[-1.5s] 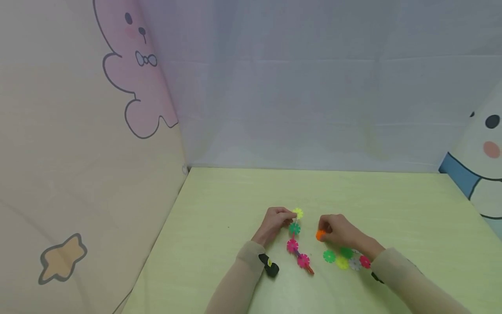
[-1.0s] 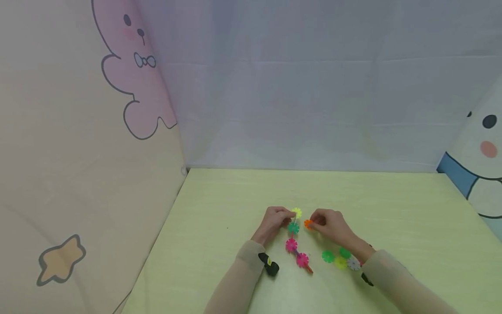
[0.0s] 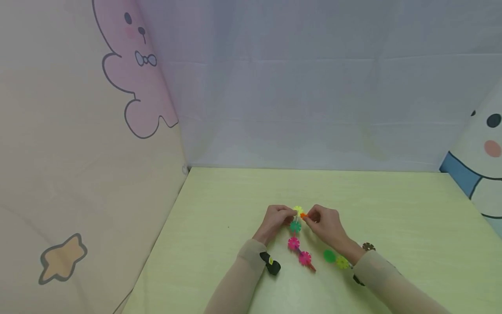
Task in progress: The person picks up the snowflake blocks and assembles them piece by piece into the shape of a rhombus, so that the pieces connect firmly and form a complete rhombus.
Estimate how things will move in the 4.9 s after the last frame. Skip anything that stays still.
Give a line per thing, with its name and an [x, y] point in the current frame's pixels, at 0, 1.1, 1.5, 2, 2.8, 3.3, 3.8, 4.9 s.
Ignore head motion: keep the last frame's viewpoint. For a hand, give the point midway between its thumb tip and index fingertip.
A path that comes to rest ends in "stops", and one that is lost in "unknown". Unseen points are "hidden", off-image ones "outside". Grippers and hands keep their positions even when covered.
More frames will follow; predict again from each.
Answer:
right hand: [305, 219] [302, 221] [302, 221] [300, 222] [300, 222] [312, 220] [334, 229] [368, 247]

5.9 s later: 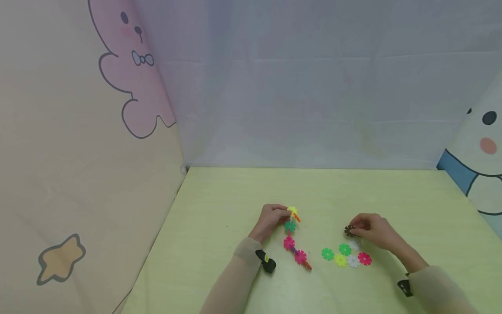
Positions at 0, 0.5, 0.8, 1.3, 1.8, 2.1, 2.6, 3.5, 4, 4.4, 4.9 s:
orange snowflake block: [296, 217] [297, 217] [297, 217] [298, 218] [297, 217] [297, 217] [298, 218] [298, 218] [297, 217] [292, 216] [284, 215]
brown snowflake block: [349, 230] [325, 226] [316, 225] [306, 225] [303, 225] [302, 224] [303, 225] [302, 224] [302, 223] [298, 221] [292, 217]
right hand: [349, 230] [325, 225] [317, 225] [307, 224] [304, 225] [303, 224] [304, 224] [303, 224] [302, 223] [299, 220] [294, 215]

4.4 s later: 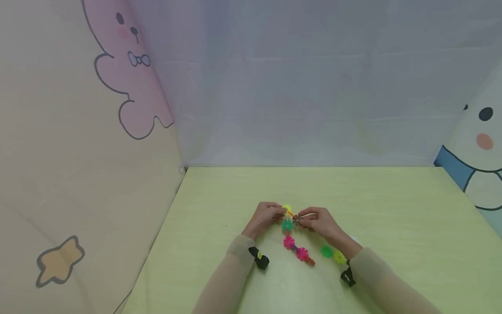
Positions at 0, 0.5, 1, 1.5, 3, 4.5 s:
multicolored snowflake block chain: [289, 234] [288, 233] [291, 232] [298, 229] [303, 229] [303, 231]
green snowflake block: [327, 251] [327, 251] [327, 251] [327, 251] [325, 249] [300, 214]
right hand: [298, 219] [292, 213] [289, 211] [289, 211] [322, 252] [300, 213]

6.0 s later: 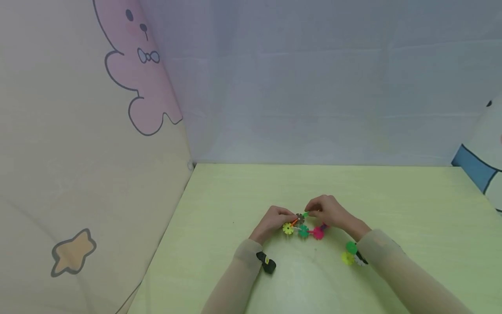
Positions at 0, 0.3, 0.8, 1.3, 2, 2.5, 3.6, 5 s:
white snowflake block: hidden hidden hidden hidden hidden hidden [363, 241] [353, 223]
right hand: [306, 213] [306, 213] [304, 215] [303, 215] [303, 216] [308, 212] [355, 236] [351, 221]

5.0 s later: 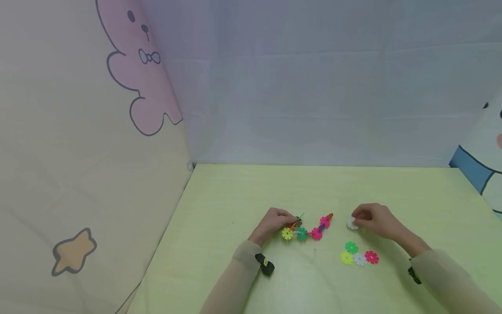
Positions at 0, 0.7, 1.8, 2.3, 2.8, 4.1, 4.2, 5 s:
white snowflake block: [352, 223] [318, 209] [307, 211] [307, 210] [307, 212] stops
right hand: [351, 221] [318, 206] [307, 209] stops

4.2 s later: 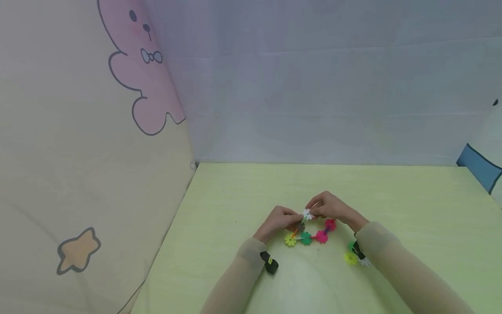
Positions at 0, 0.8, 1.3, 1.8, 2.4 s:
right hand: [307, 211] [309, 208] [330, 211] [347, 236] [350, 245]

